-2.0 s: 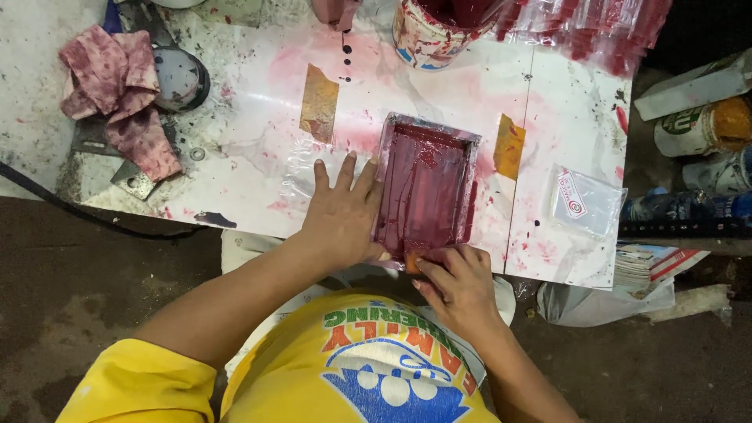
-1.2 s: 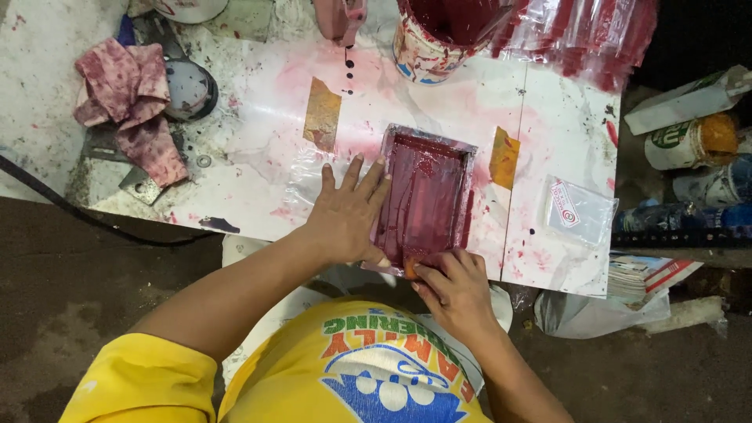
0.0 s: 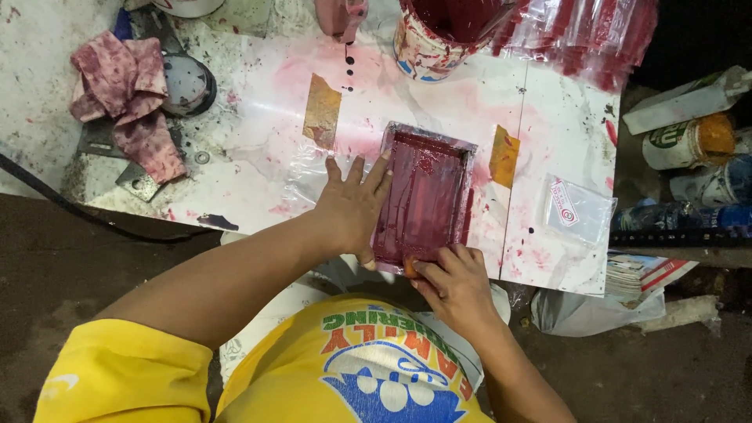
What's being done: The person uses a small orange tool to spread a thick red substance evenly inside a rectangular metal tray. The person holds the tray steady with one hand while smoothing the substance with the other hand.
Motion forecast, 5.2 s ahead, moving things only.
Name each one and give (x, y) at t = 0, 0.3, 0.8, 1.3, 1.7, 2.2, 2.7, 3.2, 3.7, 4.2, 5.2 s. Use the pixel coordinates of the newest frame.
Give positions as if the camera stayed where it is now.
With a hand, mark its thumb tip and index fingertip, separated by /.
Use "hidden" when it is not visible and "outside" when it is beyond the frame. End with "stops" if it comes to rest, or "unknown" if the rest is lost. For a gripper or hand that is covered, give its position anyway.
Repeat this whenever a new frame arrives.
small orange ink-stained squeegee: (414, 266) (413, 266) (413, 265) (412, 264) (413, 264) (416, 260) (429, 244) (435, 167) (419, 237) (436, 194) (445, 174)
right hand: (413, 278)/(417, 270) (414, 278)/(416, 269) (412, 279)/(416, 268) (412, 279)/(415, 266) (414, 277)/(415, 267) (417, 269)/(418, 261) (425, 242)/(431, 242) (429, 171)/(435, 165) (418, 239)/(425, 244) (445, 195)/(448, 186) (436, 180)/(444, 165)

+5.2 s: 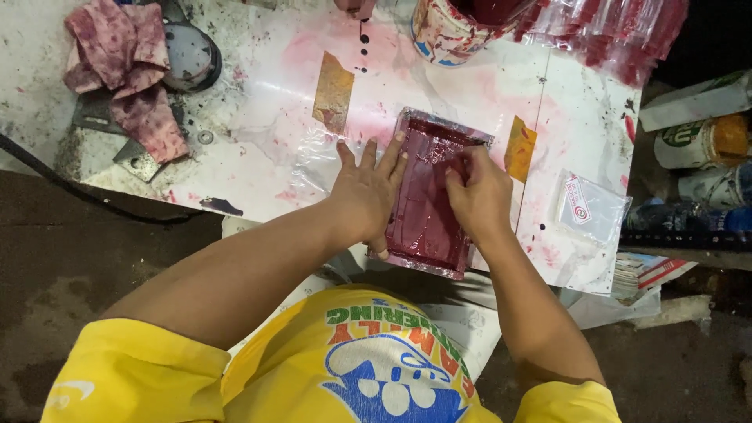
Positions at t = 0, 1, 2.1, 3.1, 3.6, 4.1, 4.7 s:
small orange ink-stained squeegee: (459, 166) (446, 158) (456, 153) (432, 243) (457, 177) (458, 155) (458, 155)
right hand: (450, 172)/(459, 156) (445, 161)/(452, 161) (453, 154)/(455, 148) (423, 246)/(434, 245) (467, 168)/(467, 156) (451, 160)/(458, 151) (451, 161)/(457, 149)

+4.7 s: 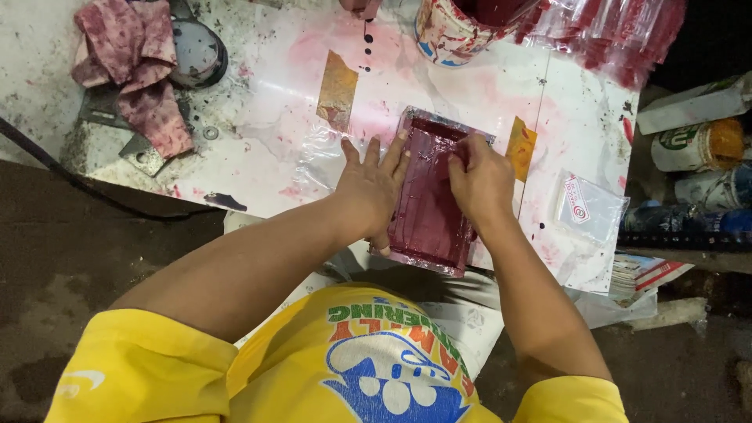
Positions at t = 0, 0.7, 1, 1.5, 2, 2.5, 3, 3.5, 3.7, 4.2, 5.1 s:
small orange ink-stained squeegee: (459, 155) (436, 141) (418, 237) (482, 162) (458, 166) (464, 163) (455, 144) (436, 244) (439, 246) (455, 170) (465, 162)
right hand: (452, 160)/(458, 149) (435, 147)/(441, 148) (415, 243)/(419, 246) (474, 164)/(478, 151) (454, 167)/(461, 157) (468, 162)/(477, 146) (459, 148)/(462, 144) (433, 247)/(438, 251) (433, 247)/(441, 248) (448, 171)/(457, 162) (456, 165)/(463, 153)

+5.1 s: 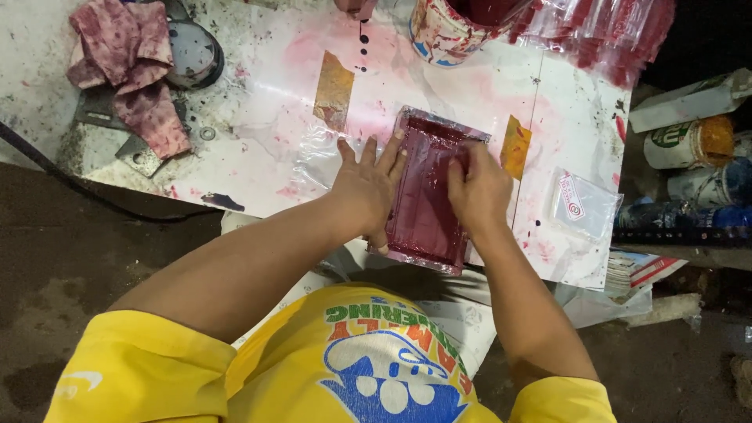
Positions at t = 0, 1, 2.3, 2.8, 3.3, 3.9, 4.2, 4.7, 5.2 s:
small orange ink-stained squeegee: (461, 160) (441, 212) (464, 158) (453, 148) (442, 147) (449, 223) (462, 169) (458, 154) (448, 138)
right hand: (452, 162)/(459, 151) (443, 211)/(452, 206) (457, 158)/(465, 146) (450, 153)/(455, 141) (441, 150)/(445, 150) (441, 225)/(446, 213) (476, 164)/(479, 155) (453, 155)/(460, 147) (455, 141)/(458, 134)

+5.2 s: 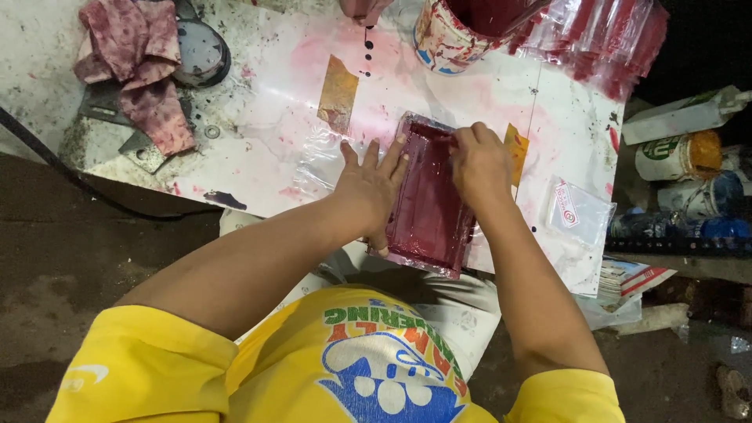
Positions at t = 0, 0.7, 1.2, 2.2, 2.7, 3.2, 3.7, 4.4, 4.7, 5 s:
small orange ink-stained squeegee: (448, 143) (436, 232) (456, 164) (445, 144) (433, 246) (456, 169) (449, 162) (443, 139) (437, 164) (428, 244)
right hand: (454, 147)/(458, 139) (430, 230)/(440, 225) (450, 168)/(456, 157) (449, 148)/(455, 144) (430, 244)/(437, 245) (467, 165)/(470, 158) (449, 164)/(456, 159) (446, 145)/(452, 140) (436, 166)/(444, 170) (426, 244)/(432, 248)

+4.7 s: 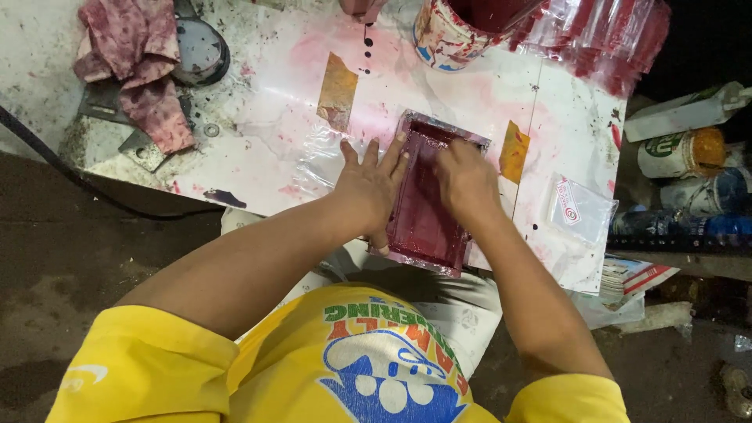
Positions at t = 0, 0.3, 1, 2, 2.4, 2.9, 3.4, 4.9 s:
small orange ink-stained squeegee: (437, 161) (428, 241) (454, 158) (457, 137) (444, 169) (439, 232) (456, 156) (435, 182)
right hand: (436, 163)/(444, 167) (426, 242)/(432, 246) (446, 160)/(456, 151) (466, 141)/(467, 128) (443, 170)/(452, 174) (432, 233)/(443, 232) (450, 158)/(457, 149) (436, 179)/(443, 179)

